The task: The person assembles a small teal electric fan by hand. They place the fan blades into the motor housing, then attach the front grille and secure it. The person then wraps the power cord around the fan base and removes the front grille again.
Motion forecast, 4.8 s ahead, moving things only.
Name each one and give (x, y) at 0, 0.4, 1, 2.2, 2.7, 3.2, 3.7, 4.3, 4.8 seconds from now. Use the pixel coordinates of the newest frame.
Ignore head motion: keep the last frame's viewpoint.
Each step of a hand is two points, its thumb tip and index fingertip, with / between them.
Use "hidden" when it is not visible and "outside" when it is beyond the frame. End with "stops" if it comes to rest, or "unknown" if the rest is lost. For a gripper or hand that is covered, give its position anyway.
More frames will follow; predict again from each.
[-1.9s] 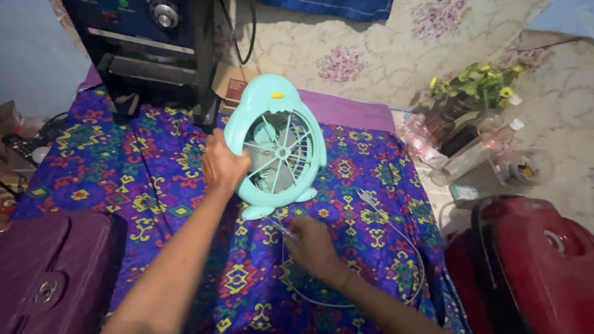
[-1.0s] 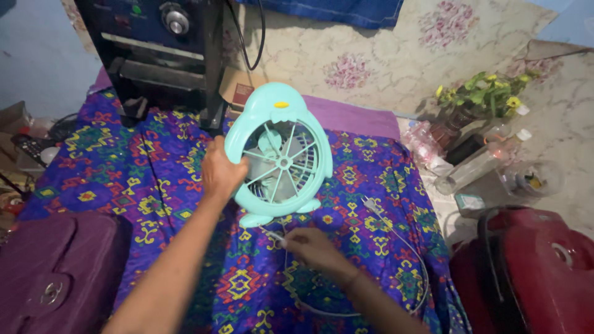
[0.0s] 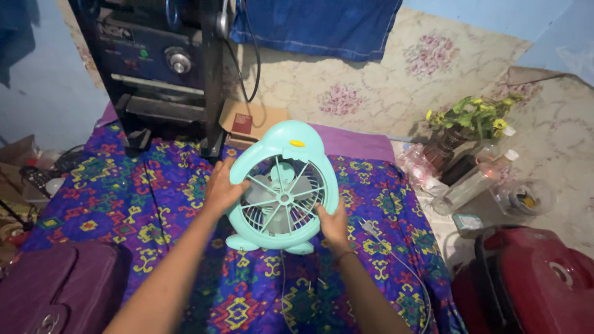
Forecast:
teal penguin-shaped electric fan: (283, 190) (303, 154) (305, 126) (287, 144) (277, 140) (279, 139) (274, 146) (276, 139) (271, 140)
clear-handled screwdriver: (328, 266) (346, 265) stops
gray power cord with plug: (422, 292) (422, 292) (422, 292) (422, 292) (388, 260) (380, 244) (367, 238) (281, 289) (350, 232)
left hand: (248, 183)/(237, 161) (259, 163)/(243, 131) (257, 156)/(243, 124) (238, 146)/(220, 131) (225, 148)/(212, 139) (226, 147)/(214, 137) (219, 153)/(208, 142) (220, 147)/(208, 134) (214, 151)/(203, 138)
right hand: (317, 203)/(327, 194) (342, 172)/(352, 168) (348, 139)/(362, 133) (362, 174)/(350, 168) (393, 265)/(397, 266) (404, 165)/(403, 160) (399, 171)/(397, 166) (278, 292)/(287, 277) (346, 212)/(341, 212)

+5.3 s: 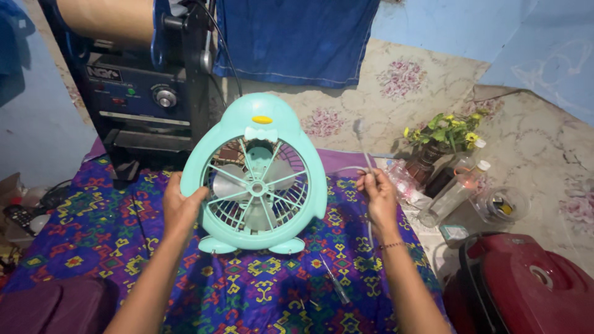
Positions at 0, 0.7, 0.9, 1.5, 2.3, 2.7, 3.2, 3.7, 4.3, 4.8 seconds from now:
teal penguin-shaped electric fan: (256, 180) (258, 191) (261, 195) (264, 187) (269, 201) (269, 206) (273, 207) stops
clear-handled screwdriver: (336, 283) (336, 283) (336, 283) (336, 283) (336, 283) (336, 283) (333, 270) (318, 286) (315, 283) (314, 283)
gray power cord with plug: (369, 190) (359, 179) (350, 186) (379, 252) stops
left hand: (204, 189)/(195, 179) (208, 197)/(199, 186) (212, 200)/(204, 188) (217, 196)/(204, 186) (232, 209)/(217, 199) (233, 214)/(218, 207) (237, 214)/(223, 207) stops
right hand: (366, 175)/(359, 172) (364, 179)/(360, 182) (359, 189)/(357, 192) (313, 194)/(317, 183) (306, 206)/(314, 199) (311, 214)/(316, 205) (335, 284)/(345, 280) (327, 299)/(325, 295) (324, 296)/(322, 293) (323, 292)/(323, 292)

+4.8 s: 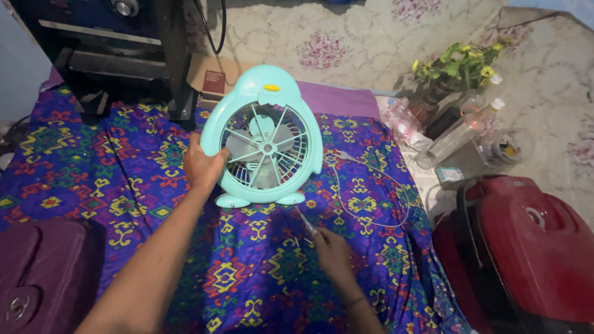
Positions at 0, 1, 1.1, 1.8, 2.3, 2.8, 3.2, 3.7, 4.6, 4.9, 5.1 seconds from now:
clear-handled screwdriver: (308, 225) (303, 226) (303, 226) (302, 224) (301, 224) (303, 216) (306, 220) (311, 218) (304, 214) (305, 213) (305, 209)
right hand: (315, 231)/(315, 230) (312, 231)/(312, 228) (313, 231)/(313, 229) (315, 229)/(304, 236) (316, 228)/(304, 231) (304, 226)/(308, 221) (312, 221)/(312, 225) (314, 212)/(316, 222) (305, 209)/(298, 222) (308, 212)/(320, 220) (319, 222)/(322, 214)

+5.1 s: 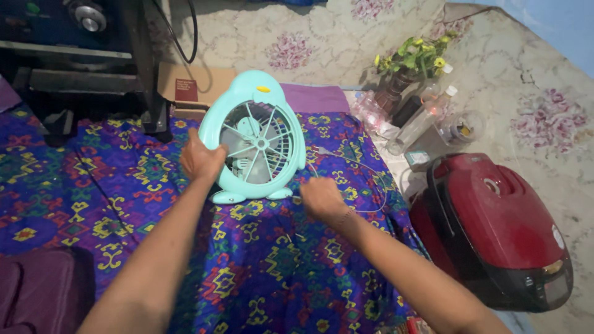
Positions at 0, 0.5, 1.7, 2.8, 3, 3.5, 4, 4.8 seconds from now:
clear-handled screwdriver: (302, 196) (302, 188) (305, 183) (309, 171) (331, 158) (350, 171) (350, 200) (295, 187)
left hand: (223, 147)/(200, 136) (222, 147)/(200, 135) (216, 146)/(191, 138) (213, 147)/(189, 141) stops
right hand: (313, 209)/(314, 201) (307, 196)/(309, 193) (312, 184)/(306, 178) (294, 179)/(299, 183) (303, 165)/(302, 167) (329, 167)/(327, 172) (328, 210)/(328, 212) (301, 190)/(300, 183)

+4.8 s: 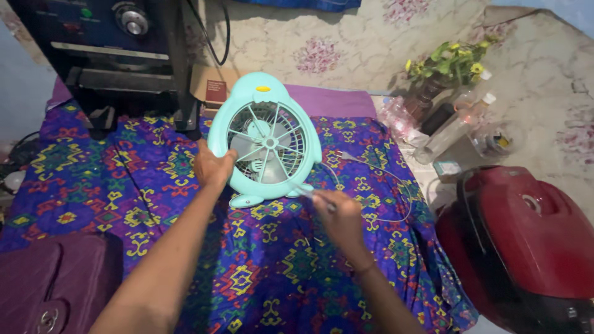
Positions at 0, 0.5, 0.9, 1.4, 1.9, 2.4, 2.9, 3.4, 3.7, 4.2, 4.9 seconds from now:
clear-handled screwdriver: (311, 195) (270, 210) (269, 212) (263, 209) (262, 204) (264, 209) (304, 194) (292, 186) (295, 183) (297, 183) (289, 176)
right hand: (317, 198)/(317, 191) (273, 211)/(275, 209) (274, 212)/(277, 209) (267, 209)/(272, 209) (271, 219)/(266, 204) (267, 220)/(272, 217) (299, 198)/(301, 190) (293, 183)/(294, 183) (297, 181)/(297, 179) (300, 181)/(299, 181) (288, 172)/(292, 174)

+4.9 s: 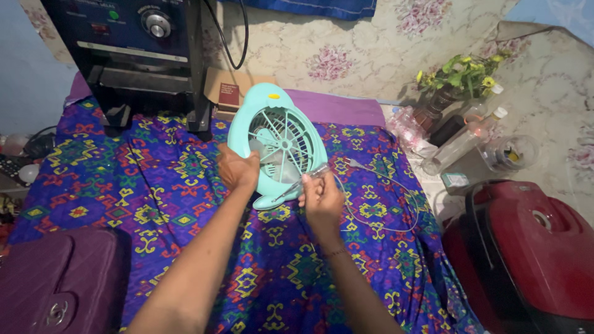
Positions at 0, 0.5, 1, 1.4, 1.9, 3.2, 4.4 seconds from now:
clear-handled screwdriver: (304, 181) (310, 192) (306, 190) (304, 191) (302, 190) (289, 182) (297, 184)
right hand: (304, 177)/(307, 179) (310, 189)/(311, 188) (306, 187)/(308, 187) (301, 191)/(301, 187) (293, 191)/(293, 187) (286, 189)/(284, 181) (294, 190)/(291, 178)

